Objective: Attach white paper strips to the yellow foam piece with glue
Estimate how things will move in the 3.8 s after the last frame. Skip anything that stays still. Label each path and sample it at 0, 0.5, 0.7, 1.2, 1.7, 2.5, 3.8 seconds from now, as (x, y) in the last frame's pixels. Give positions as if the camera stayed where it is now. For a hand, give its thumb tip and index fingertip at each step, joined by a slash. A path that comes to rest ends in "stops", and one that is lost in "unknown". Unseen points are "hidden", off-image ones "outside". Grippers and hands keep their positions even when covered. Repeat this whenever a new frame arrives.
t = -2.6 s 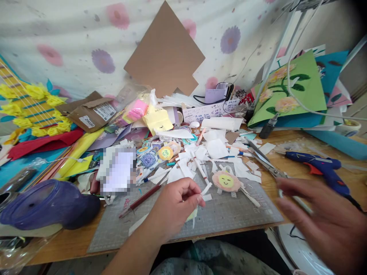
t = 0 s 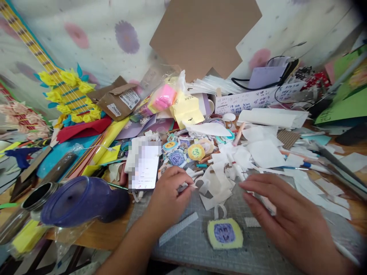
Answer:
small white paper strip: (185, 186) (205, 191) (219, 201) (249, 212) (251, 206) (265, 222) (286, 235)
left hand: (190, 185)/(193, 188) (206, 195)/(204, 199) (216, 203)/(219, 207) (206, 175)/(213, 166) (251, 214)/(251, 224) (268, 229)/(261, 238) (215, 198)/(227, 190)
right hand: (247, 194)/(239, 184) (221, 200)/(218, 202) (230, 199)/(217, 184) (250, 204)/(241, 188) (261, 201)/(261, 187) (274, 216)/(274, 199) (300, 224)/(297, 207)

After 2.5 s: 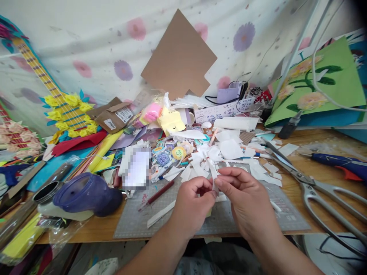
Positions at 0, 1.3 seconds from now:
left hand: (217, 191)/(214, 197) (189, 181)/(198, 175)
right hand: (216, 178)/(221, 172) (224, 176)/(230, 172)

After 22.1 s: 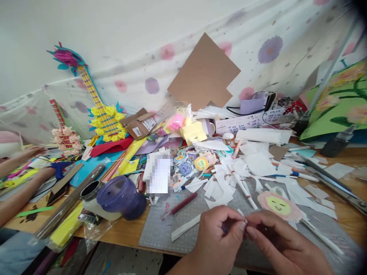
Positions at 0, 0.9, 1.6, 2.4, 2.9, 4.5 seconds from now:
yellow foam piece with purple face: (229, 229) (229, 229) (229, 229) (238, 245) (235, 247) hidden
small white paper strip: (242, 216) (248, 220) (259, 231) stops
left hand: (244, 222)/(247, 228) (247, 219)/(247, 225) (229, 207)/(236, 207) (228, 245)/(233, 245) (234, 260)/(235, 236) unknown
right hand: (251, 231)/(246, 225) (253, 220)/(250, 225) (275, 240)/(265, 233) (259, 256)/(252, 236) (275, 251)/(268, 243) (301, 186)/(293, 187)

